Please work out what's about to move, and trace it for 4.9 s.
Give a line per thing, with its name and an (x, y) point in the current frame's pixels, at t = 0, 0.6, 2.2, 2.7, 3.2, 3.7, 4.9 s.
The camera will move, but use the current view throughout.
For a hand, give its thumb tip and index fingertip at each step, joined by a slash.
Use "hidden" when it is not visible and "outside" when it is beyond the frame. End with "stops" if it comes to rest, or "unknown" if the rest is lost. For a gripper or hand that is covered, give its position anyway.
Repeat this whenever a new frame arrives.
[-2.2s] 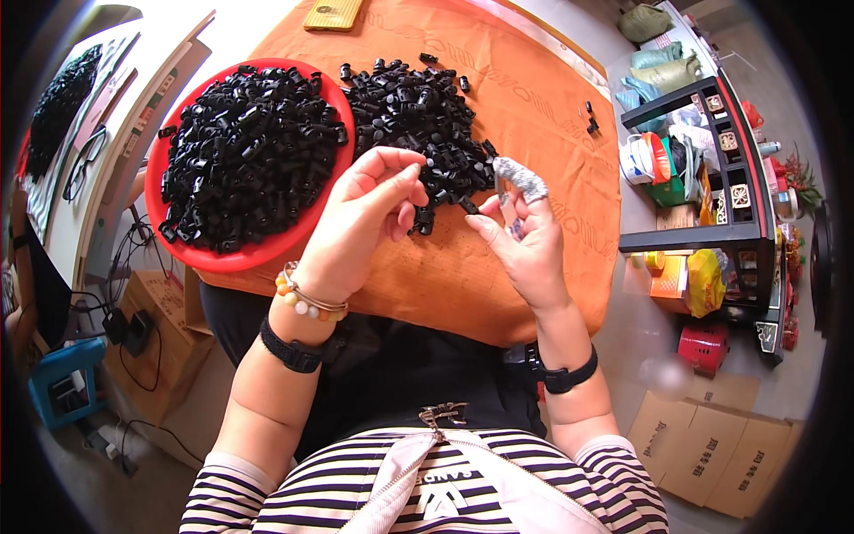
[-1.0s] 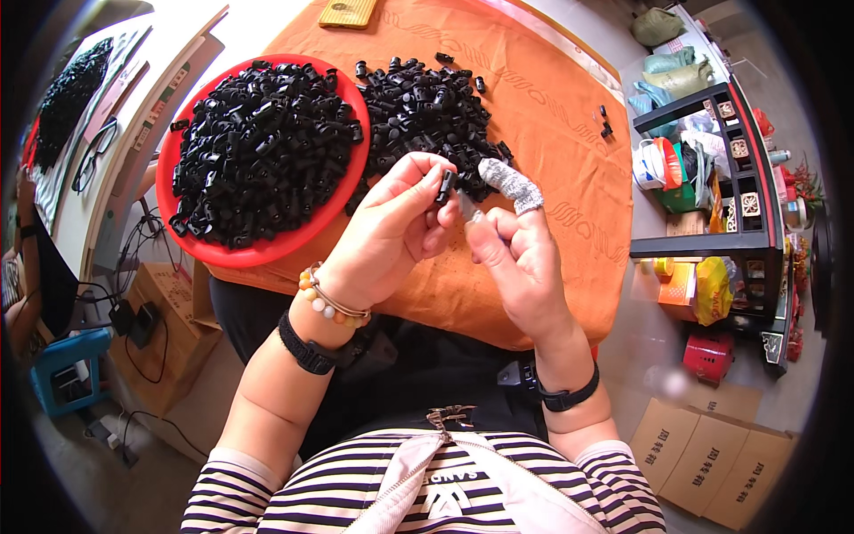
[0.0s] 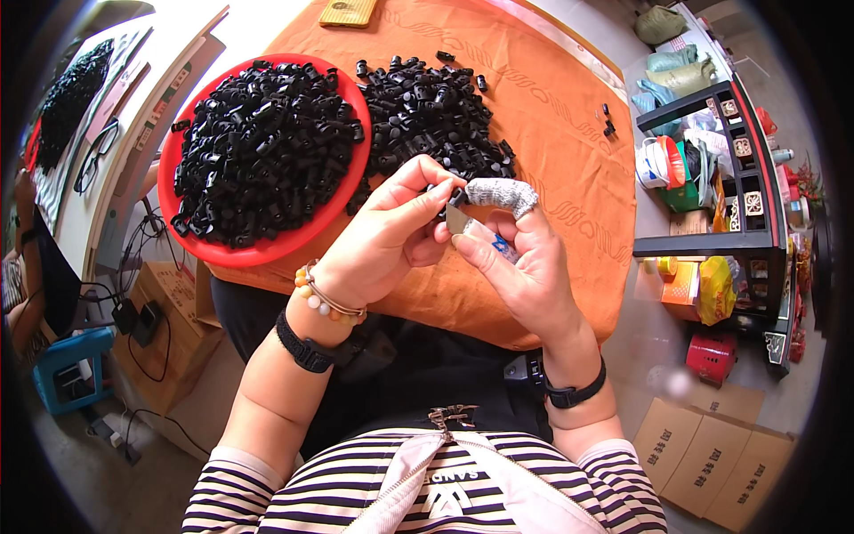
small metal blade with blue-and-white wrapped handle: (472, 228) (482, 222) (473, 230) (491, 204) (510, 173) (469, 220) (479, 177)
right hand: (468, 236)/(473, 195) (481, 234)/(487, 189) (472, 236)/(474, 193) (490, 216)/(488, 183) (493, 173)/(508, 138) (466, 232)/(473, 183) (483, 191)/(485, 158)

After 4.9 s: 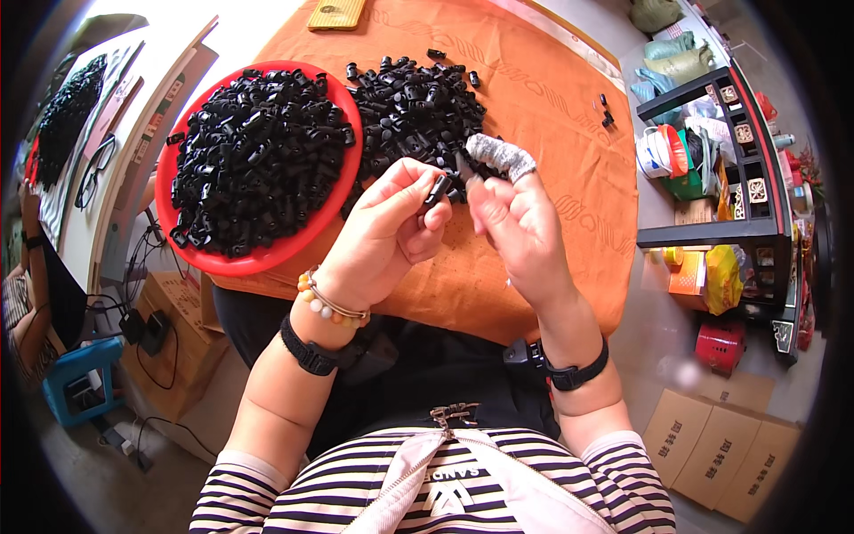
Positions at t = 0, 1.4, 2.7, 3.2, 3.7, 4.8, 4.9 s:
small metal blade with blue-and-white wrapped handle: (471, 176) (505, 178) (517, 216) (476, 215) (471, 225) stops
small black plastic part: (436, 192) (404, 164) hidden hidden hidden hidden hidden
small black plastic part: hidden hidden (470, 221) (447, 192) (451, 191) stops
left hand: (424, 175)/(434, 182) (389, 157)/(398, 153) (446, 187)/(462, 187) (433, 180)/(452, 178) (432, 179)/(441, 187) stops
right hand: (475, 191)/(477, 157) (489, 188)/(497, 158) (479, 229)/(506, 167) (483, 225)/(485, 177) (465, 236)/(475, 187) stops

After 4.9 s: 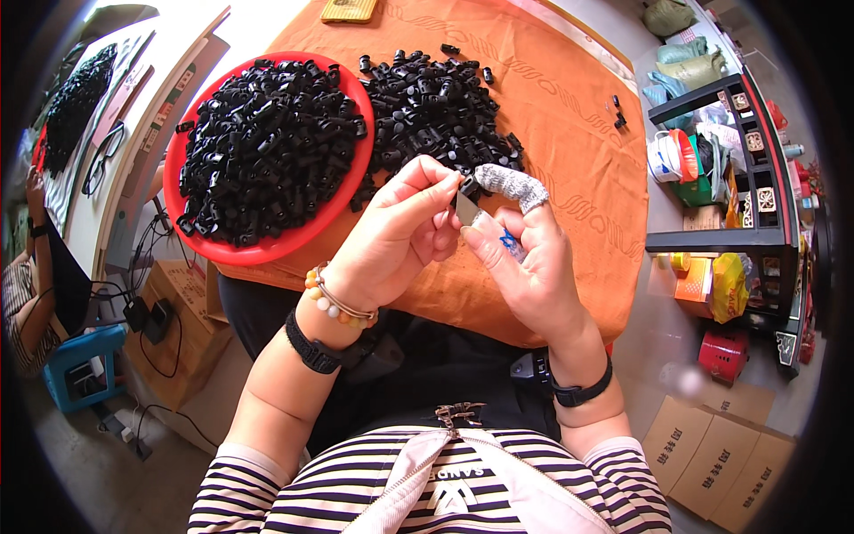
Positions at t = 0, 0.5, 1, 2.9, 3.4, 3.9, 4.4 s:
small metal blade with blue-and-white wrapped handle: (482, 222) (496, 207) (518, 163) (520, 220) (527, 206) (498, 200) (483, 230)
small black plastic part: hidden hidden hidden (485, 214) (486, 217) (466, 204) (464, 198)
left hand: (447, 178)/(448, 184) (448, 180)/(452, 188) (442, 175)/(445, 184) (476, 198)/(488, 205) (475, 200)/(491, 204) (461, 182)/(477, 194) (450, 174)/(458, 185)
right hand: (473, 235)/(486, 189) (489, 217)/(497, 175) (493, 173)/(514, 134) (476, 237)/(520, 161) (492, 218)/(521, 159) (500, 217)/(509, 164) (475, 241)/(483, 191)

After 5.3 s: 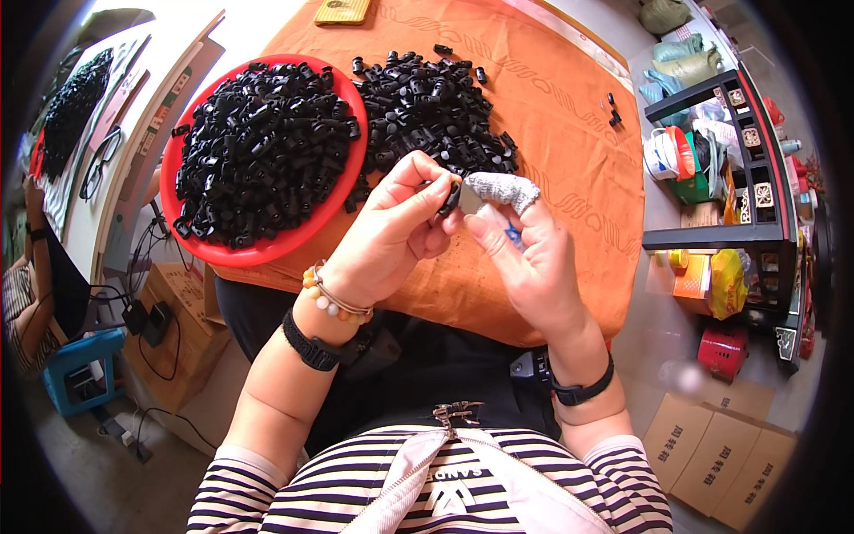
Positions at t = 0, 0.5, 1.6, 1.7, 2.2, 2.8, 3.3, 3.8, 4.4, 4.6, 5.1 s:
small metal blade with blue-and-white wrapped handle: (487, 214) (470, 230) (481, 186) (495, 165) (501, 197) (489, 202) (499, 201) (508, 211) (517, 205) (511, 199) (465, 224)
small black plastic part: (450, 200) (453, 197) (447, 205) (449, 202) (190, 119) hidden hidden hidden hidden hidden hidden
small black plastic part: hidden hidden hidden hidden hidden hidden (465, 195) (465, 215) (474, 214) (461, 222) (438, 190)
left hand: (440, 182)/(445, 181) (440, 173)/(445, 187) (443, 178)/(446, 191) (438, 175)/(444, 188) (185, 142)/(181, 119) (290, 124)/(302, 107) (440, 180)/(446, 176) (456, 192)/(470, 207) (463, 195)/(461, 218) (459, 193)/(463, 216) (428, 167)/(446, 173)
right hand: (472, 229)/(476, 187) (462, 240)/(472, 196) (461, 190)/(479, 142) (476, 173)/(495, 136) (475, 207)/(497, 158) (472, 207)/(486, 159) (470, 212)/(497, 158) (479, 224)/(507, 152) (482, 224)/(504, 156) (479, 214)/(493, 159) (463, 238)/(469, 181)

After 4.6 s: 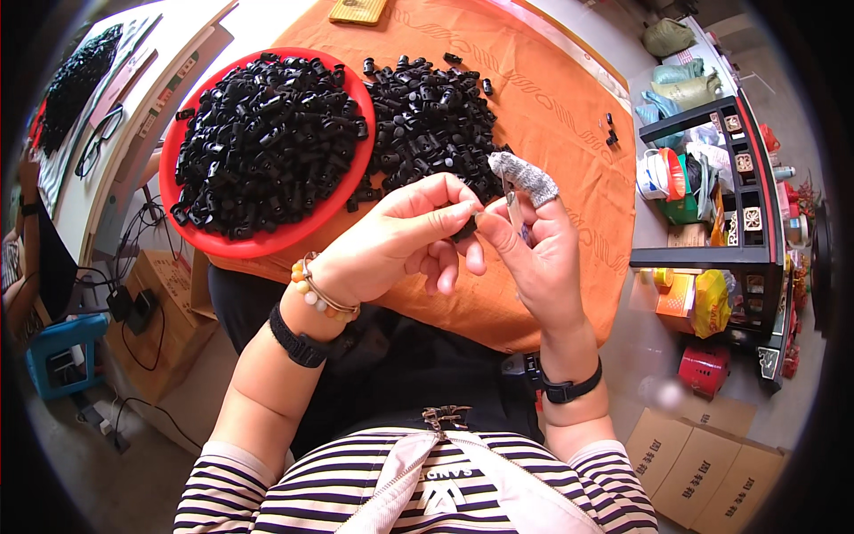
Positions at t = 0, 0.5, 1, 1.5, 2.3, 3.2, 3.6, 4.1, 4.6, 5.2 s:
small metal blade with blue-and-white wrapped handle: (514, 210) (468, 231) (470, 228) (469, 226) (470, 227) (479, 230) (498, 198) (497, 190) (497, 219) (507, 220)
small black plastic part: (464, 228) (444, 196) (450, 197) (450, 198) (454, 198) (453, 203) (458, 209) (449, 211) (246, 109) hidden
left hand: (466, 201)/(467, 223) (437, 173)/(454, 180) (443, 175)/(449, 182) (442, 175)/(445, 180) (448, 178)/(453, 187) (447, 181)/(454, 190) (452, 184)/(461, 196) (448, 181)/(458, 185) (233, 113)/(244, 100) (445, 172)/(453, 163)
right hand: (483, 222)/(498, 170) (466, 244)/(474, 190) (462, 242)/(471, 191) (463, 240)/(470, 190) (466, 241)/(476, 192) (473, 239)/(478, 192) (486, 204)/(498, 161) (469, 198)/(491, 152) (475, 220)/(490, 178) (481, 217)/(492, 180)

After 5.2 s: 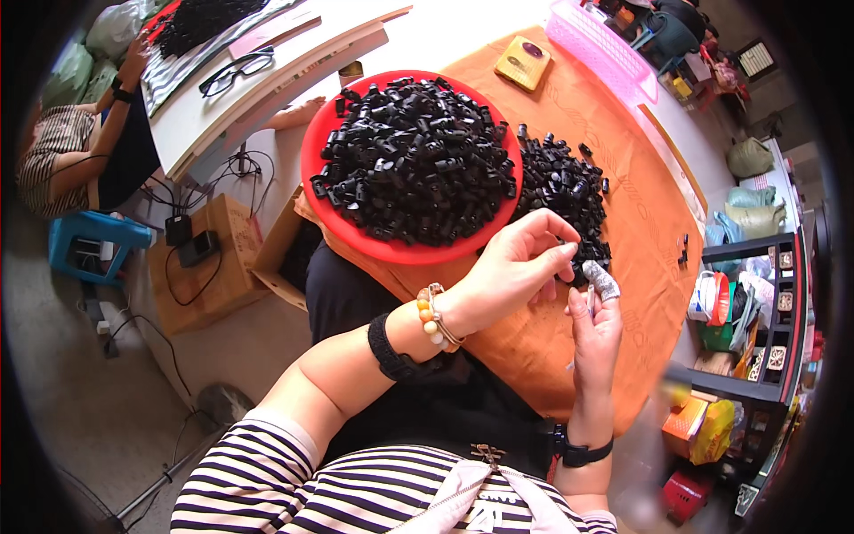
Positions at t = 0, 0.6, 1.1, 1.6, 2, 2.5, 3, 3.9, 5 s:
small metal blade with blue-and-white wrapped handle: (590, 302) (598, 288) (597, 279) (609, 299) (620, 304) (619, 306) (613, 297) (576, 300) (574, 298)
small black plastic part: hidden hidden hidden (580, 285) (588, 288) (584, 288) (575, 276) (570, 263) (571, 267)
left hand: (573, 251)/(577, 245) (550, 233)/(556, 230) (560, 251)/(561, 248) (569, 263)/(572, 269) (576, 286)/(582, 284) (578, 296)/(578, 287) (574, 262)/(577, 265) (567, 245)/(575, 248) (570, 249)/(579, 256)
right hand: (572, 293)/(587, 265) (573, 284)/(605, 256) (574, 278)/(607, 245) (580, 297)/(616, 259) (583, 296)/(630, 260) (588, 297)/(622, 258) (596, 289)/(616, 253) (566, 305)/(586, 275) (568, 304)/(583, 271)

